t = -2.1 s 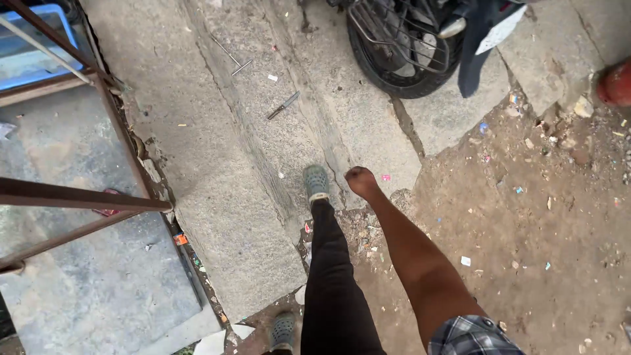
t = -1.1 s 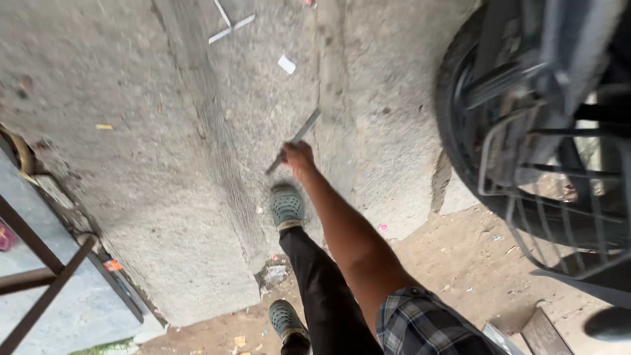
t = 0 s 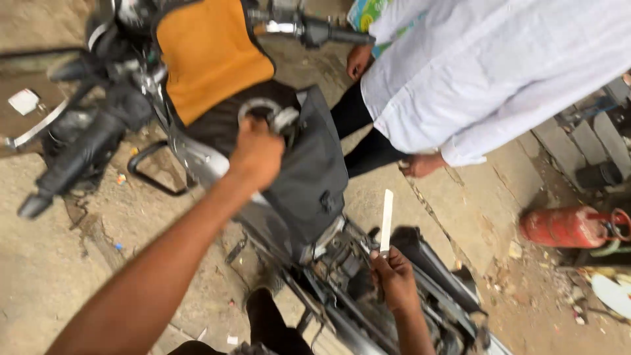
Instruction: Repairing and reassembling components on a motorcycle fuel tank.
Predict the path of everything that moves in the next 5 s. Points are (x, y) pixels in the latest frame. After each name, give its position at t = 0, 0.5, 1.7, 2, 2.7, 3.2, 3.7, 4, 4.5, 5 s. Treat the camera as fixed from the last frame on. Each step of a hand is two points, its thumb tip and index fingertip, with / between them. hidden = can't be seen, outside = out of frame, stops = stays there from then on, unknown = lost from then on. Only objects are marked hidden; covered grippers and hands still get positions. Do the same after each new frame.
steel knife with brown tubular handle: (384, 247) (291, 91) (286, 75) (283, 82) (279, 89) (274, 88) stops
left hand: (270, 152)/(269, 150) (266, 132)/(279, 130) (276, 124)/(272, 133) (276, 124)/(272, 131) (278, 123)/(275, 135) (277, 118)/(267, 140) (281, 119)/(275, 138) (280, 120)/(276, 137) (283, 125)/(275, 141) (275, 141)/(277, 132)
right hand: (374, 250)/(375, 258) (289, 99)/(282, 106) (321, 86)/(295, 80) (322, 92)/(291, 87) (318, 93)/(291, 94) (313, 95)/(288, 97) (313, 94)/(289, 98) (308, 102)/(284, 102) (291, 98)/(278, 112) (289, 91)/(285, 112)

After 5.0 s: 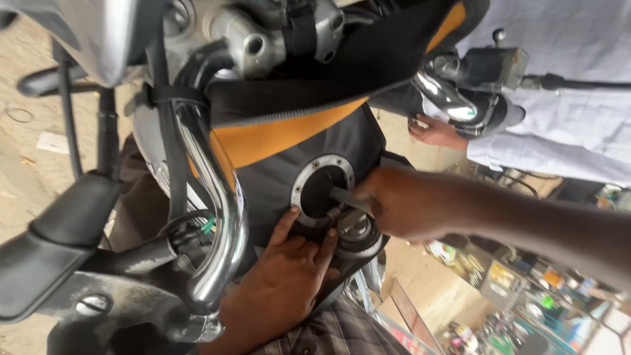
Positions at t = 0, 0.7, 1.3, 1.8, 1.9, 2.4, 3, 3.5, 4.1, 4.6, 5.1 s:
steel knife with brown tubular handle: (363, 205) (371, 234) (352, 229) (348, 252) (350, 255) (339, 256) (327, 238) (352, 278) (345, 270) (344, 248) (358, 246)
left hand: (330, 273)/(330, 234) (325, 234)/(330, 221) (326, 188)/(313, 192) (333, 179)/(314, 185) (332, 176)/(316, 180) (328, 157)/(321, 156) (338, 169)/(340, 158) (356, 319)/(376, 294) (333, 299)/(363, 275) (325, 303)/(363, 267) (327, 272)/(369, 233)
right hand: (385, 214)/(352, 197) (345, 231)/(358, 239) (358, 252)/(376, 259) (323, 249)/(340, 259) (327, 250)/(340, 261) (317, 257)/(328, 266) (306, 232)/(320, 246) (327, 259)/(326, 260) (341, 216)/(336, 184) (329, 209)/(332, 190) (340, 204)/(355, 199)

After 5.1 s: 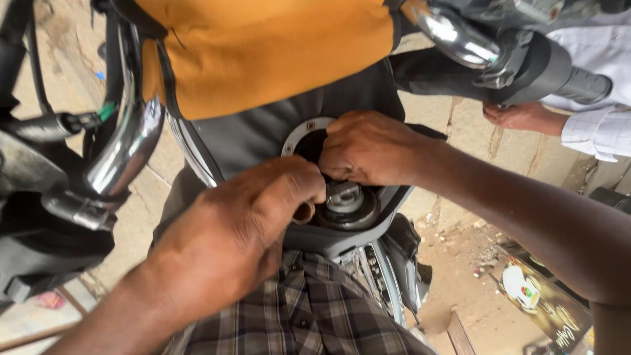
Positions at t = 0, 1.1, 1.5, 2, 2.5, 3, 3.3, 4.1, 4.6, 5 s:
steel knife with brown tubular handle: (308, 197) (366, 131) (366, 82) (377, 52) (441, 85) (500, 68) outside (422, 162) (410, 149) (400, 138)
left hand: (276, 223)/(314, 180) (319, 162)/(374, 115) (349, 115)/(386, 95) (371, 60)/(404, 49) (420, 81)/(455, 76) (485, 66)/(503, 73) (576, 92)/(628, 115) (303, 158)/(298, 160) (292, 160)/(289, 158) (291, 163)/(290, 161)
right hand: (336, 175)/(349, 169) (327, 171)/(324, 164) (330, 167)/(337, 161) (342, 170)/(341, 152) (356, 134)/(351, 128) (420, 107)/(380, 126) (484, 107)/(410, 148) (422, 178)/(408, 160) (420, 168)/(386, 136) (411, 147)/(368, 125)

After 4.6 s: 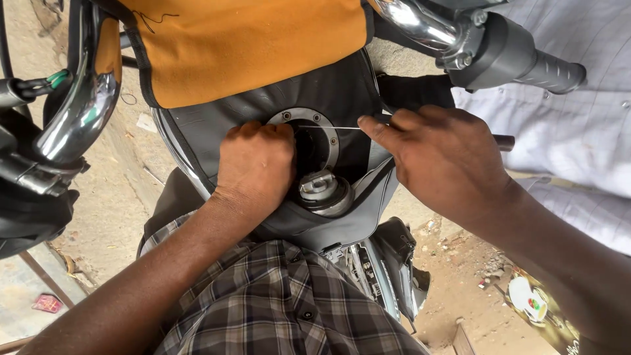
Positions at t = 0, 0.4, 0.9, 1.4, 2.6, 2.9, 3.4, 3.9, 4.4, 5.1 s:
steel knife with brown tubular handle: (394, 131) (385, 120) (391, 141) (493, 235) (391, 152) (394, 161) (411, 173) (455, 191) (429, 210) (419, 211)
small black-grey scrap of cover material: hidden hidden (300, 150) (438, 154) (290, 127) (286, 130) hidden hidden hidden hidden
left hand: (282, 147)/(279, 145) (281, 149)/(279, 147) (272, 170)/(278, 165) (418, 156)/(404, 151) (281, 125)/(278, 124) (280, 135)/(282, 129) (179, 174)/(173, 176) (298, 138)/(295, 98) (281, 124)/(284, 111) (279, 126)/(280, 124)
right hand: (405, 151)/(371, 119) (395, 129)/(354, 108) (397, 147)/(375, 128) (489, 238)/(491, 214) (401, 162)/(386, 145) (399, 175)/(386, 147) (413, 180)/(405, 158) (452, 199)/(449, 174) (426, 214)/(426, 193) (412, 211)/(414, 191)

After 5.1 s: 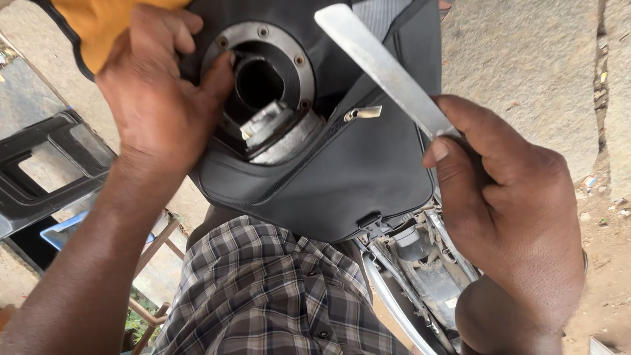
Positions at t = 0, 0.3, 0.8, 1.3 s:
steel knife with brown tubular handle: (449, 138) (444, 151) (432, 143) (420, 148)
left hand: (216, 66)/(182, 54) (215, 70)/(177, 50) (228, 55)/(182, 43) (242, 56)/(244, 38)
right hand: (435, 140)/(433, 106) (435, 152)/(445, 110) (422, 154)/(426, 118) (410, 154)/(417, 120)

